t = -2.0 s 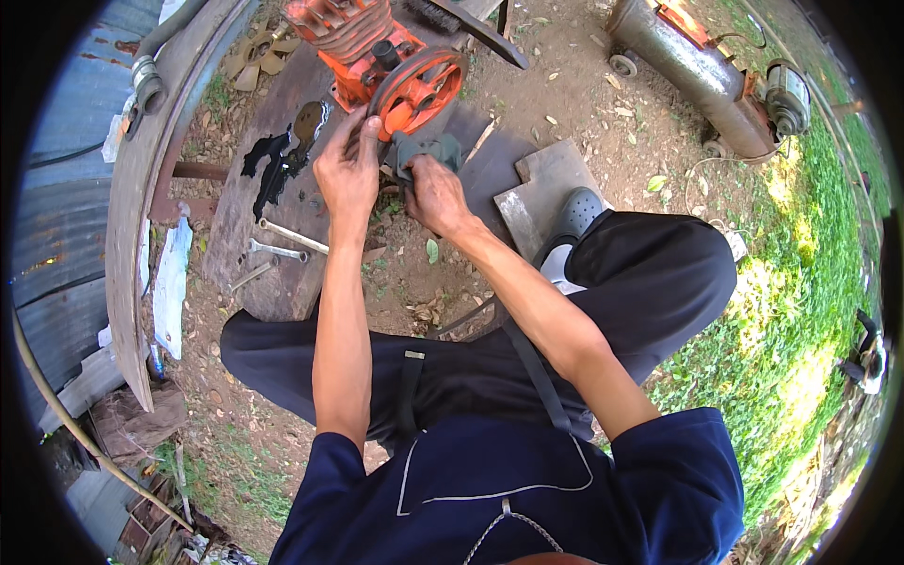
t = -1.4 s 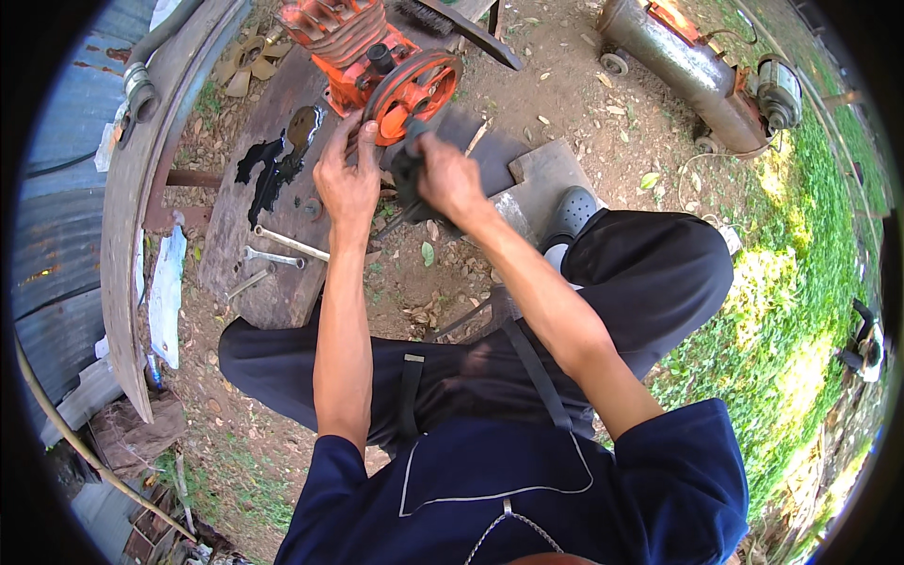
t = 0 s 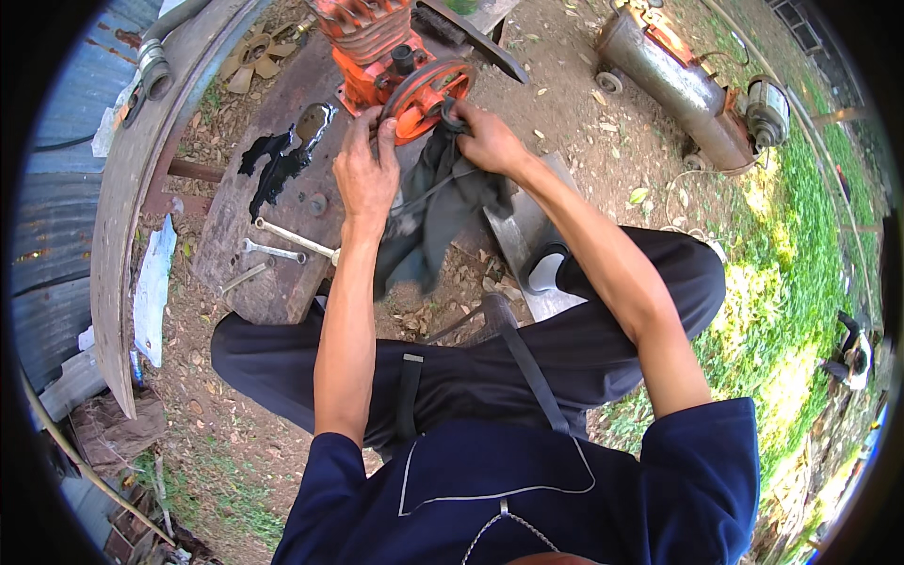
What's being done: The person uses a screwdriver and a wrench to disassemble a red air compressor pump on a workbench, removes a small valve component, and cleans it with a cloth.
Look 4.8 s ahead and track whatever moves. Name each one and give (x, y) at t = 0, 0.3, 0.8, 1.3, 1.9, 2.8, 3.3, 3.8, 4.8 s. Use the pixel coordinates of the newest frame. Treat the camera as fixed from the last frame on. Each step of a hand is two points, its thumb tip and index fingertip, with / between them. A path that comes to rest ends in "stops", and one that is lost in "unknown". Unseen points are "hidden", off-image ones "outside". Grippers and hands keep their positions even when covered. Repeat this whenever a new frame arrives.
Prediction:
dark green cloth rag: (431, 205) (488, 147) (411, 181) (414, 158) (428, 163) (431, 150) (420, 160) (455, 128) (450, 131)
left hand: (392, 121)/(381, 114) (394, 117)/(383, 111) (381, 123)/(372, 114) (383, 127)/(373, 117) (380, 123)/(369, 113) (381, 123)/(373, 113) (372, 126)/(369, 116) (368, 132)/(355, 133) (393, 119)/(376, 106)
right hand: (468, 134)/(449, 118) (461, 129)/(444, 103) (412, 140)/(413, 115) (416, 136)/(421, 114) (427, 145)/(430, 128) (414, 169)/(422, 145) (379, 183)/(382, 152) (438, 148)/(434, 130) (426, 168)/(424, 141)

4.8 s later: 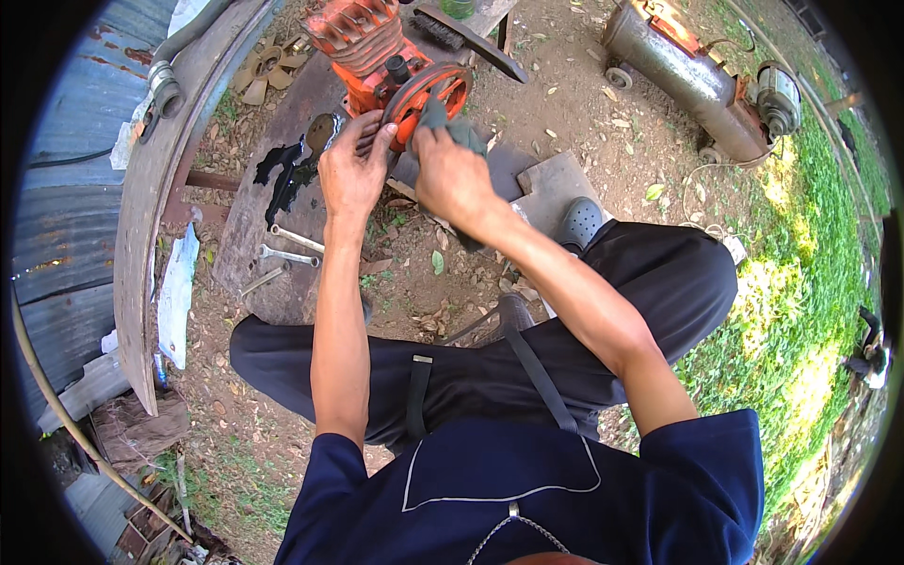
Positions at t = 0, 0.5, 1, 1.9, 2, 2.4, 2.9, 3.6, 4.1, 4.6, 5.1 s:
dark green cloth rag: (452, 136) (431, 172) (449, 181) (424, 196) (422, 215) (462, 167) (469, 189) (456, 224) (456, 179) (439, 162) (451, 123)
left hand: (395, 127)/(378, 115) (393, 127)/(379, 116) (388, 128)/(374, 120) (386, 130)/(372, 122) (386, 129)/(372, 121) (388, 127)/(373, 119) (386, 133)/(368, 130) (415, 204)/(439, 188) (440, 207)/(444, 195) (412, 178)/(402, 177) (418, 142)/(398, 135)
right hand: (431, 172)/(428, 146) (433, 157)/(424, 142) (454, 176)/(452, 158) (445, 144)/(434, 119) (442, 149)/(430, 129) (446, 160)/(434, 141) (505, 148)/(499, 143) (441, 157)/(434, 129) (471, 135)/(479, 111) (477, 92)/(493, 75) (485, 75)/(478, 59)

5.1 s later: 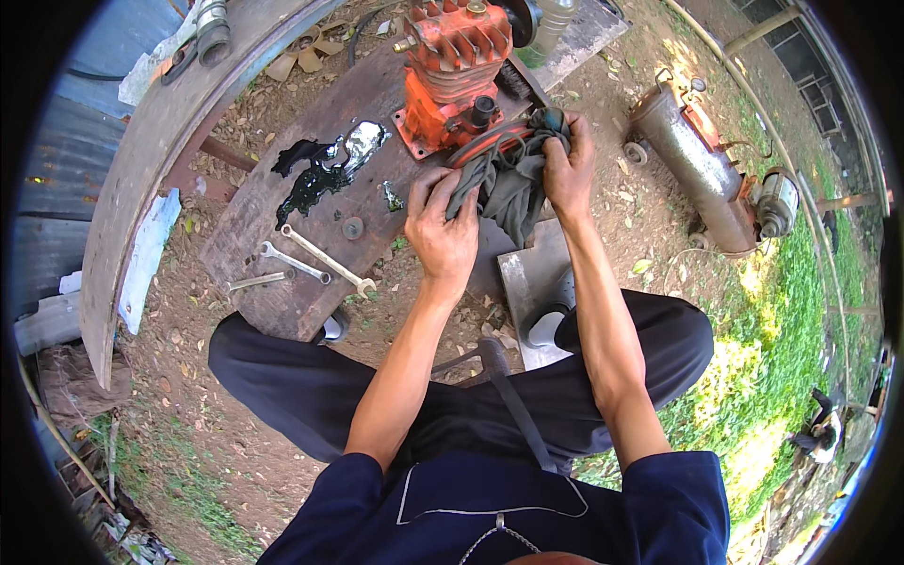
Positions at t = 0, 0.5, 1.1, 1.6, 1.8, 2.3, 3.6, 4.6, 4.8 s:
dark green cloth rag: (508, 177) (491, 193) (500, 180) (482, 199) (517, 181) (509, 191) (518, 186) (506, 190) (524, 190)
left hand: (474, 187)/(458, 174) (462, 196)/(446, 188) (459, 188)/(448, 175) (456, 193)/(448, 178) (453, 194)/(443, 181) (447, 190)/(436, 184) (452, 180)/(429, 161) (449, 186)/(426, 167) (466, 177)/(446, 163)
right hand: (550, 139)/(548, 121) (514, 151)/(513, 132) (547, 132)/(549, 120) (509, 156)/(503, 137) (453, 196)/(442, 185) (546, 135)/(541, 118) (561, 137)/(567, 120) (558, 141)/(555, 125) (562, 128)/(557, 111)

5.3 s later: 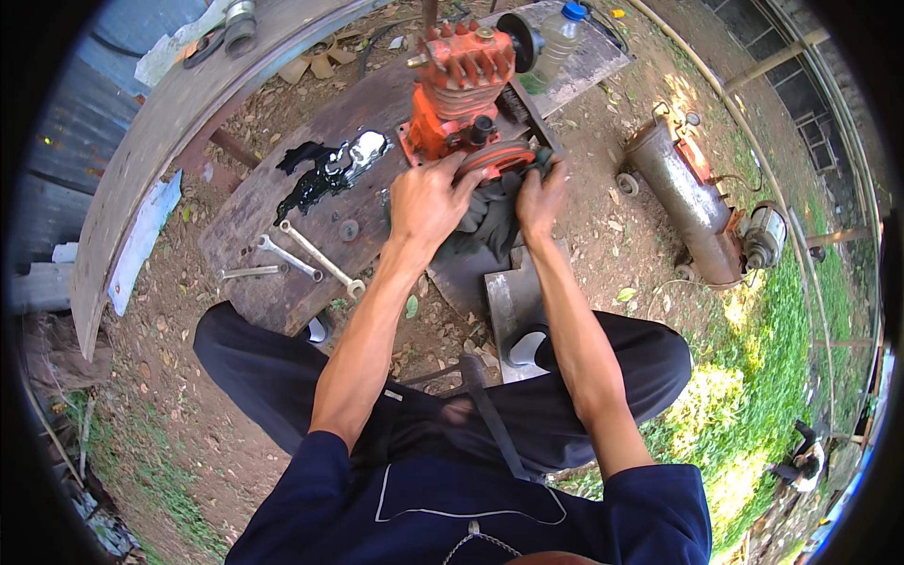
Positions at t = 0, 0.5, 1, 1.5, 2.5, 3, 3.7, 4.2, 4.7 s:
dark green cloth rag: (492, 215) (488, 210) (485, 203) (522, 184) (476, 203) (487, 197) (561, 188) (496, 192) (523, 182)
orange compressor pulley wheel: (496, 161) (489, 163) (481, 164) (475, 164) (465, 168) (452, 168) (491, 169) (477, 168) (467, 172)
left hand: (483, 173)/(463, 158) (465, 180)/(443, 165) (462, 183)/(438, 163) (441, 193)/(432, 183) (443, 193)/(423, 181) (434, 196)/(427, 180) (472, 163)/(455, 146) (450, 185)/(436, 166) (446, 187)/(440, 173)
right hand: (534, 173)/(541, 158) (532, 163)/(533, 153) (525, 165)/(529, 149) (442, 196)/(437, 188) (506, 169)/(494, 152) (492, 174)/(488, 152) (599, 158)/(612, 146) (528, 154)/(523, 137) (462, 183)/(451, 173)

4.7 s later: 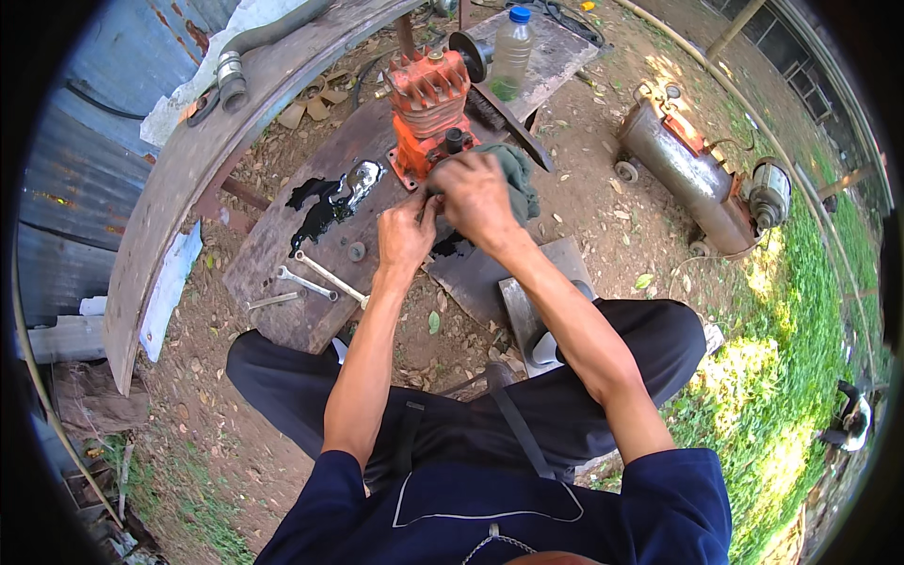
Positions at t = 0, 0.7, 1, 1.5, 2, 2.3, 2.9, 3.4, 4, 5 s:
dark green cloth rag: (506, 181) (549, 177) (574, 147) (466, 168) (484, 206) (483, 216) (490, 183) (485, 192) (500, 179) (487, 191)
orange compressor pulley wheel: (455, 181) (471, 177) (469, 177) (450, 185) (466, 169) (474, 166) (469, 172) (458, 175) (451, 187) (454, 183)
left hand: (437, 198)/(431, 186) (439, 203)/(430, 194) (435, 203)/(423, 190) (446, 211)/(434, 197) (457, 185)/(440, 174) (473, 173)/(452, 155) (450, 184)/(440, 170) (437, 202)/(425, 185) (435, 197)/(425, 186) (437, 194)/(420, 184)
right hand: (451, 192)/(438, 184) (625, 147)/(632, 134) (596, 130)/(599, 104) (455, 175)/(462, 157) (516, 140)/(516, 141) (518, 152)/(518, 150) (492, 141)/(498, 142) (512, 135)/(513, 135) (449, 173)/(464, 156) (478, 127)/(473, 128)

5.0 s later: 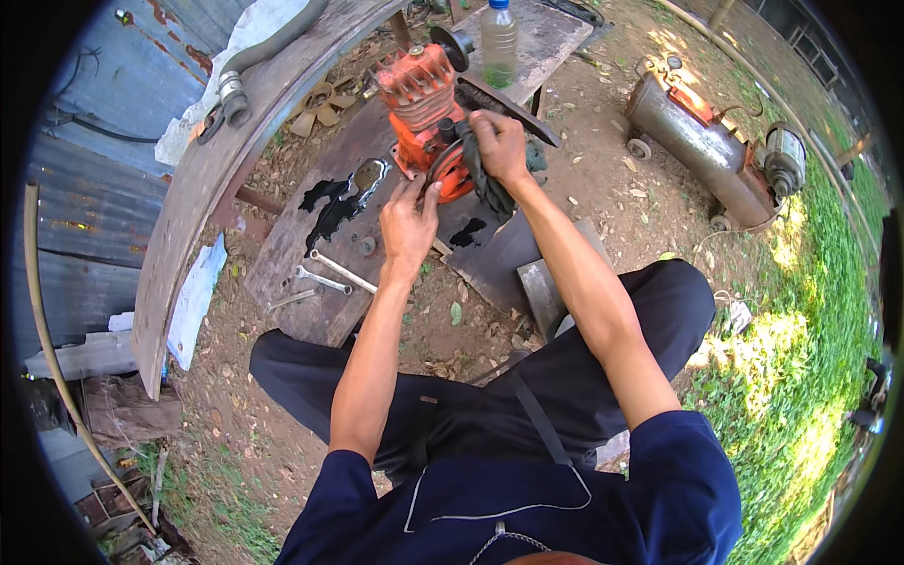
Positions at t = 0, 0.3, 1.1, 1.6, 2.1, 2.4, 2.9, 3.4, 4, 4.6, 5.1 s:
dark green cloth rag: (489, 177) (485, 197) (446, 254) (442, 253) (470, 265) (468, 254) (491, 238) (454, 238) (486, 234) (521, 252) (527, 267)
orange compressor pulley wheel: (452, 171) (464, 164) stops
left hand: (438, 184)/(422, 176) (441, 184)/(426, 178) (416, 223)/(418, 213) (421, 227)/(435, 219) (454, 251)/(472, 242) (456, 243)/(478, 233) (478, 229)/(502, 224) (446, 238)/(455, 230) (480, 242)/(486, 234) (460, 244)/(449, 235) (373, 239)/(367, 235)
right hand: (472, 115)/(469, 117) (524, 122)/(509, 126) (471, 179)/(452, 197) (438, 201)/(456, 198) (466, 222)/(483, 210) (459, 220)/(472, 197) (486, 202)/(502, 182) (465, 218)/(480, 205) (501, 186)/(494, 177) (554, 211)/(570, 211) (542, 238)/(558, 242)

